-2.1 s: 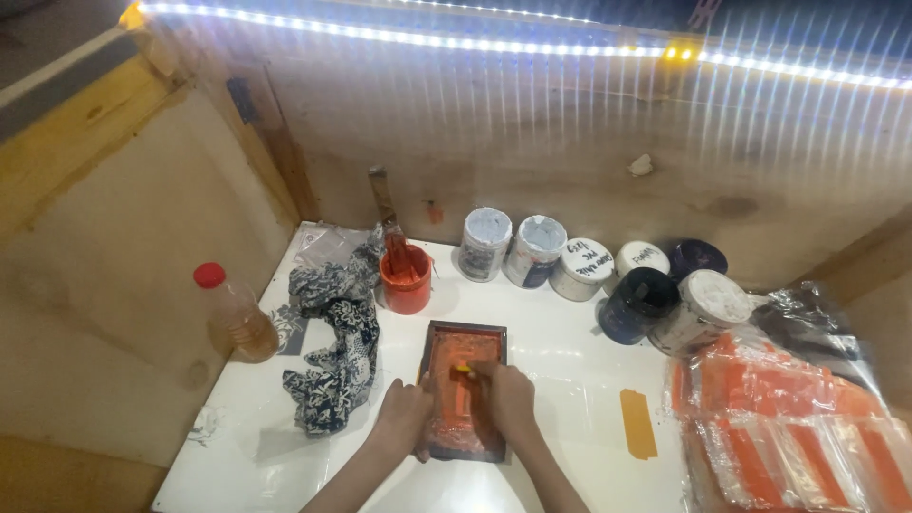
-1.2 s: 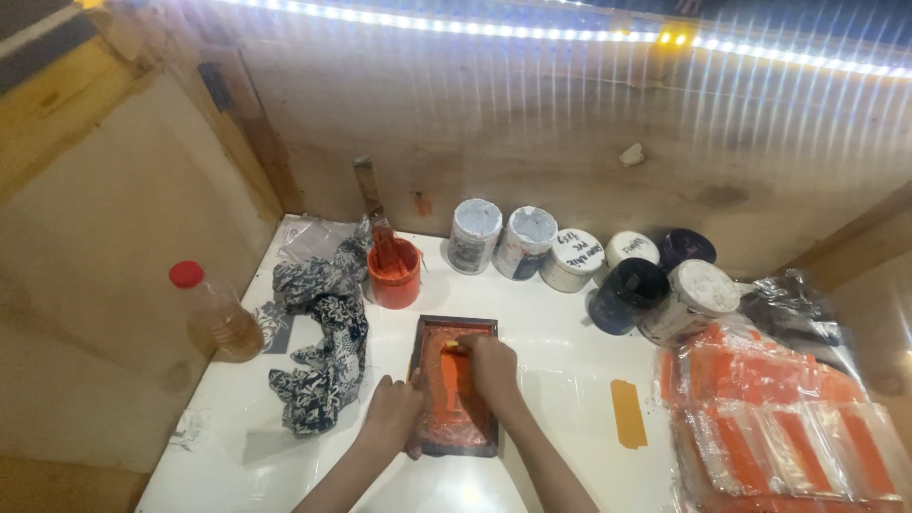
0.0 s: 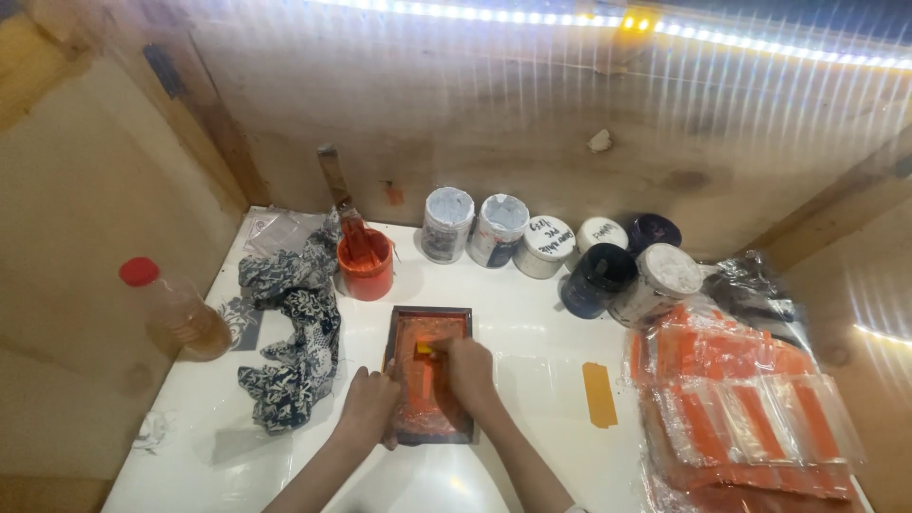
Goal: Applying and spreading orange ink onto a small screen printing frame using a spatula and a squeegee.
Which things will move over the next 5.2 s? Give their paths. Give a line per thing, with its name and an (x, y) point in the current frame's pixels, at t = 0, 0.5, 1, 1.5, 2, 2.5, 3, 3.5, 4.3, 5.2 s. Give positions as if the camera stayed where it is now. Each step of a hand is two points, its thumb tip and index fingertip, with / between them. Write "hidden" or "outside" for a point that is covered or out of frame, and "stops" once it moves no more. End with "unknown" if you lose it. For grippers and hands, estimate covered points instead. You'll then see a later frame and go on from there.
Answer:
small yellow squeegee: (425, 349) (432, 333) (422, 352) (419, 392) (425, 346) (427, 365) (427, 350) (429, 390) (421, 329) (433, 414)
left hand: (391, 450)/(395, 375) (388, 449)/(388, 398) (391, 450)/(390, 369) (392, 446)/(390, 383) (393, 450)/(392, 368) (392, 450)/(388, 375) (394, 450)/(387, 380) (394, 449)/(391, 366) (392, 446)/(396, 377) (390, 449)/(399, 395)
right hand: (431, 354)/(428, 350) (442, 334)/(439, 330) (444, 384)/(425, 357) (430, 398)/(424, 402) (433, 354)/(429, 353) (441, 368)/(433, 361) (438, 363)/(432, 358) (446, 410)/(435, 382) (435, 337)/(424, 333) (445, 418)/(435, 416)

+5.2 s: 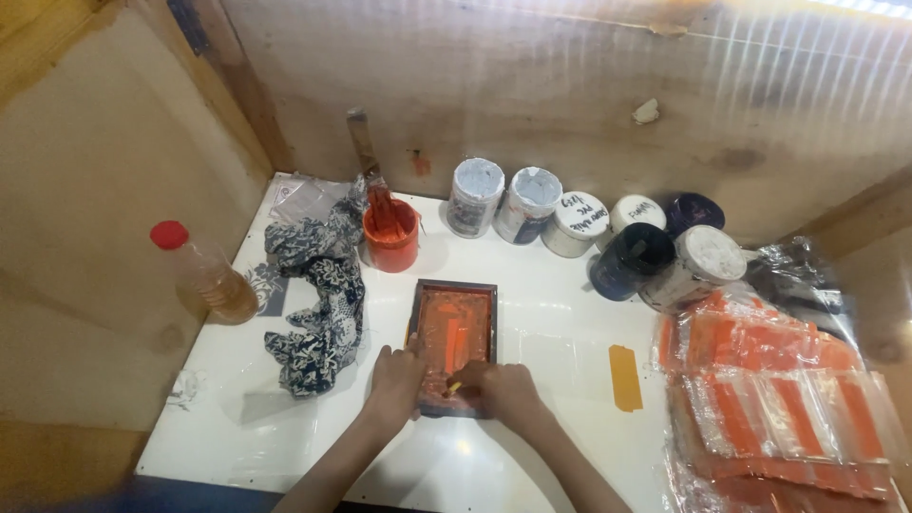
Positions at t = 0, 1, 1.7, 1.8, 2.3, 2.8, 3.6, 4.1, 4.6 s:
small yellow squeegee: (453, 388) (455, 311) (447, 380) (440, 351) (448, 338) (444, 332) (441, 389) (443, 398) (439, 398)
left hand: (409, 418)/(420, 367) (413, 420)/(422, 349) (411, 421)/(420, 347) (411, 418)/(418, 356) (409, 420)/(421, 355) (411, 420)/(413, 356) (410, 416)/(411, 352) (424, 328)/(405, 320) (422, 342)/(406, 333)
right hand: (465, 392)/(455, 389) (463, 318)/(459, 307) (458, 393)/(450, 389) (462, 375)/(448, 349) (453, 344)/(455, 333) (463, 370)/(447, 340) (470, 419)/(451, 392) (462, 401)/(464, 394) (509, 375)/(504, 362)

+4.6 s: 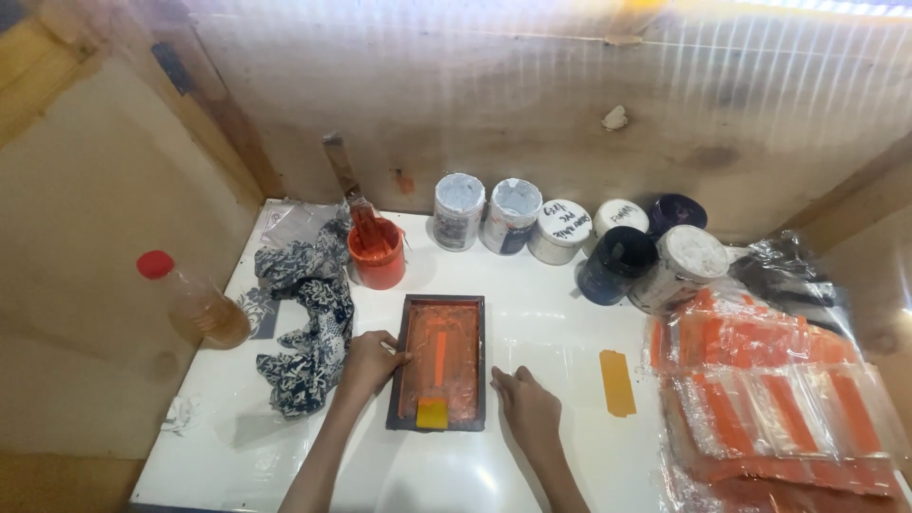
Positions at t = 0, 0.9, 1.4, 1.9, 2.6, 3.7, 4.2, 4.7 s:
small dark screen printing frame with orange ink: (439, 362) (439, 360) (439, 359) (439, 358) (364, 402) (491, 376) stops
small yellow squeegee: (432, 412) (432, 412) (432, 412) (432, 412) (343, 473) (484, 431) stops
left hand: (412, 356)/(397, 348) (413, 354)/(398, 354) (410, 354)/(398, 354) (408, 354)/(398, 355) (319, 390)/(309, 379) (475, 388)/(448, 357) stops
right hand: (500, 385)/(496, 373) (499, 383)/(495, 376) (498, 383)/(497, 376) (500, 384)/(496, 378) (499, 412)/(490, 387) (531, 426)/(534, 400) (536, 417)/(537, 392) (536, 418)/(538, 395)

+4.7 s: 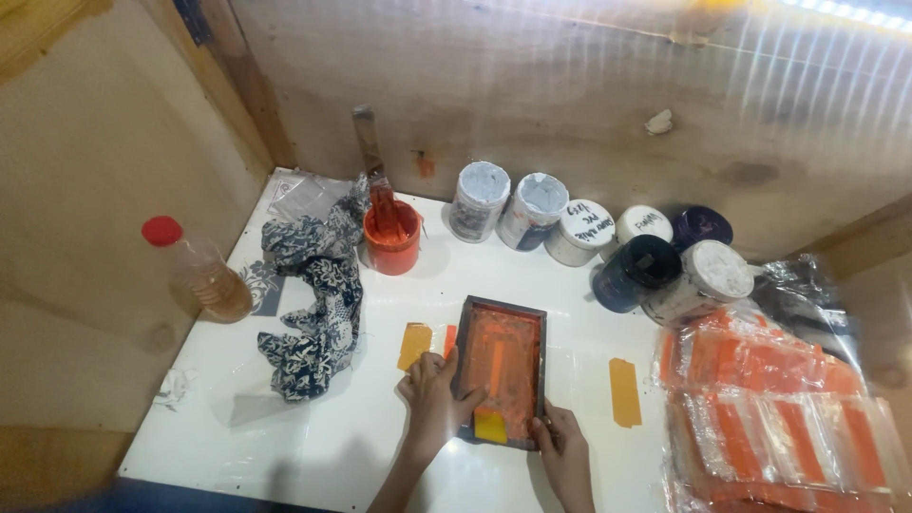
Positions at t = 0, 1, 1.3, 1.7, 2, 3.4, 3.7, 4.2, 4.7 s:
left hand: (487, 388)/(459, 355) (487, 387)/(456, 350) (485, 386)/(456, 348) (475, 398)/(423, 346) (464, 408)/(421, 354) (456, 404)/(429, 360) stops

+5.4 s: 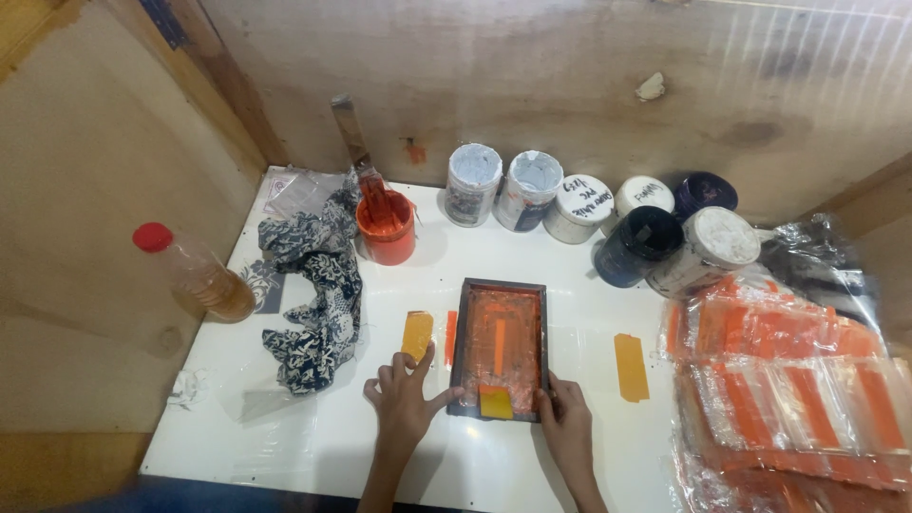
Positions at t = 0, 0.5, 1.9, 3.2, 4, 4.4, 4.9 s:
small yellow squeegee: (496, 402) (496, 402) (496, 402) (491, 307) (494, 374) (493, 361) (496, 319)
left hand: (460, 387)/(430, 345) (460, 387)/(430, 347) (453, 400)/(466, 309) (445, 367)/(468, 317) (453, 394)/(467, 320) (453, 386)/(467, 323) (444, 368)/(466, 322)
right hand: (543, 393)/(547, 369) (544, 392)/(546, 368) (542, 391)/(547, 366) (501, 319)/(494, 308) (512, 387)/(501, 371) (495, 379)/(493, 369) (502, 330)/(497, 320)

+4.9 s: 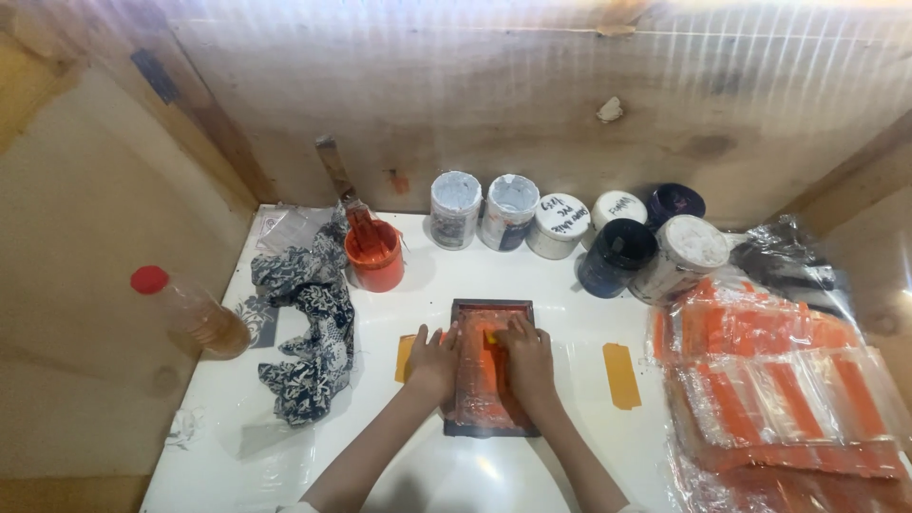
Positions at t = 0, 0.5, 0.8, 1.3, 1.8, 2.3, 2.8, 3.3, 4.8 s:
small yellow squeegee: (492, 338) (489, 397) (496, 365) (492, 382) (489, 374) (476, 330) (474, 368) (485, 399) (494, 333)
left hand: (443, 388)/(462, 342) (451, 391)/(461, 339) (454, 411)/(462, 339) (455, 414)/(467, 340) (445, 394)/(464, 339) (440, 392)/(457, 340) (452, 389)/(453, 350) (451, 407)/(452, 343) (436, 410)/(458, 353)
right hand: (499, 348)/(493, 338) (495, 412)/(488, 394) (514, 371)/(505, 358) (497, 398)/(498, 392) (503, 390)/(492, 373) (478, 335)/(475, 331) (481, 378)/(471, 373) (486, 398)/(487, 402) (503, 345)/(495, 330)

